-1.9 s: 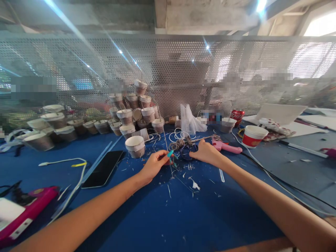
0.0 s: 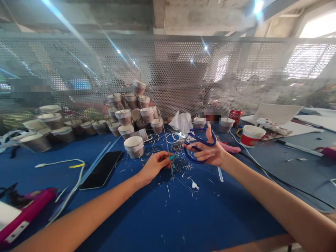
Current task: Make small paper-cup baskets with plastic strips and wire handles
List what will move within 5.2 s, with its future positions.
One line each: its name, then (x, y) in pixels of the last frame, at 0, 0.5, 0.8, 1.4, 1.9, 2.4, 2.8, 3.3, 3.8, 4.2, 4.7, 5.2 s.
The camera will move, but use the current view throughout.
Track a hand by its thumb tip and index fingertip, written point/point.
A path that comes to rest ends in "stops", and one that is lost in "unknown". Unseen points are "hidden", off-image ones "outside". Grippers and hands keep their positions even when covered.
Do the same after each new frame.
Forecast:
blue-handled scissors: (195, 143) (195, 144) (197, 146) (200, 159) (202, 159) (198, 159) (193, 159) (191, 161) (187, 164) (188, 166) stops
thin wire stick: (167, 147) (168, 147) (166, 141) (164, 140) (164, 136) (164, 136) (163, 138) (163, 139) (165, 140) (167, 140) (169, 139) (171, 136)
left hand: (173, 159)/(173, 157) (173, 161)/(173, 151) (171, 160)/(171, 149) (167, 153)/(168, 142) (167, 155)/(168, 142) (167, 155)/(167, 142) (167, 154)/(166, 142) (166, 154)/(159, 138) (168, 156)/(157, 137) (170, 157)/(159, 136) stops
right hand: (195, 138)/(185, 148) (199, 130)/(192, 148) (197, 135)/(194, 149) (200, 140)/(198, 172) (199, 142)/(201, 171) (198, 139)/(195, 170) (199, 138)/(191, 167) (194, 142)/(186, 170) (186, 146)/(184, 170) (179, 154)/(184, 173) (181, 148)/(183, 175) (183, 146)/(183, 176)

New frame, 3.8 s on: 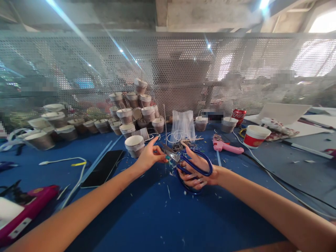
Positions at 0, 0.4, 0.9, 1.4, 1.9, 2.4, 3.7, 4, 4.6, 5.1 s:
blue-handled scissors: (187, 165) (189, 167) (190, 168) (189, 168) (188, 167) (189, 168) (191, 159) (197, 153) (205, 153) (204, 155)
thin wire stick: (166, 139) (168, 139) (170, 138) (172, 135) (173, 133) (174, 132) (172, 159) (170, 156) (166, 157) hidden
left hand: (169, 156)/(158, 136) (170, 157)/(160, 135) (171, 157)/(161, 134) (170, 155)/(161, 133) (171, 156)/(161, 131) (170, 156)/(161, 130) (170, 156)/(160, 139) (168, 154)/(164, 143) (163, 153)/(167, 147) (173, 169)/(179, 158)
right hand: (187, 146)/(185, 171) (180, 154)/(185, 174) (182, 148)/(184, 176) (184, 146)/(184, 176) (187, 144)/(183, 176) (188, 144)/(181, 175) (189, 142)/(185, 165) (194, 138)/(192, 155) (207, 152)/(207, 155) (201, 153)/(206, 154)

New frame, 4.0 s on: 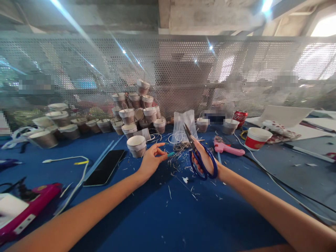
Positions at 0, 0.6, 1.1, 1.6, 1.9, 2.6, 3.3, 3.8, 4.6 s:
blue-handled scissors: (198, 154) (206, 154) (206, 157) (204, 165) stops
thin wire stick: (171, 157) (167, 158) hidden hidden hidden hidden hidden (192, 136) (172, 182)
left hand: (169, 155)/(165, 144) (165, 153)/(169, 147) (174, 170)/(180, 159) (169, 162)/(171, 155) (169, 162)/(172, 155) (171, 163)/(173, 152) (171, 165)/(175, 157) (171, 167)/(172, 161) (180, 165)/(180, 163)
right hand: (195, 139)/(193, 156) (209, 153)/(208, 156) (202, 154)/(207, 155) (203, 145)/(205, 144) (196, 146)/(193, 142) (191, 155)/(188, 152) (183, 161)/(185, 154) (202, 136)/(196, 136) (188, 144)/(191, 147)

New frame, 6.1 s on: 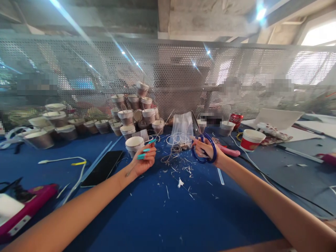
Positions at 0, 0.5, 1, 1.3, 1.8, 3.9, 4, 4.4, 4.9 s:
blue-handled scissors: (202, 142) (198, 149) (197, 150) (197, 150) (197, 151) (197, 156) stops
thin wire stick: (150, 145) (150, 150) (148, 151) (149, 152) (149, 152) (158, 170) (160, 171) (156, 148) (159, 141)
left hand: (152, 145)/(150, 146) (154, 148)/(149, 150) (156, 151)/(154, 149) (157, 153)/(159, 146) (156, 155)/(160, 148) (170, 166)/(173, 168) unknown
right hand: (193, 141)/(198, 146) (194, 138)/(190, 156) (189, 145)/(190, 156) (190, 145)/(191, 155) (185, 156)/(194, 160) (180, 172)/(177, 166) (179, 172)/(179, 171) (169, 143)/(181, 152) (175, 126)/(180, 136)

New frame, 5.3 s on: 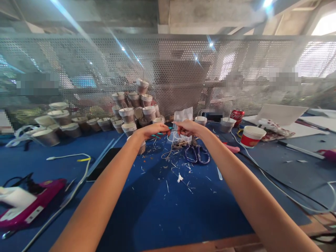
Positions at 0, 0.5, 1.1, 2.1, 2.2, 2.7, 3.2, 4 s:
right hand: (173, 122)/(178, 134) (175, 123)/(178, 132) (179, 135)/(185, 138) (178, 143)/(190, 143) (178, 143)/(190, 143) (177, 142)/(189, 142) (176, 142)/(189, 144) (173, 131)/(182, 135)

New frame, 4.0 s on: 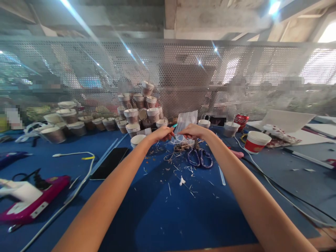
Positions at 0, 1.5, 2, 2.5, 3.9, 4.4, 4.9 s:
left hand: (176, 127)/(173, 136) (171, 120)/(169, 126) (172, 122)/(173, 125) (171, 121)/(170, 128) (165, 117)/(165, 122) (166, 117)/(165, 124) (171, 120)/(167, 127)
right hand: (177, 133)/(186, 138) (180, 121)/(182, 126) (179, 123)/(184, 128) (179, 121)/(186, 127) (179, 119)/(182, 124) (179, 119)/(184, 125) (180, 119)/(185, 125)

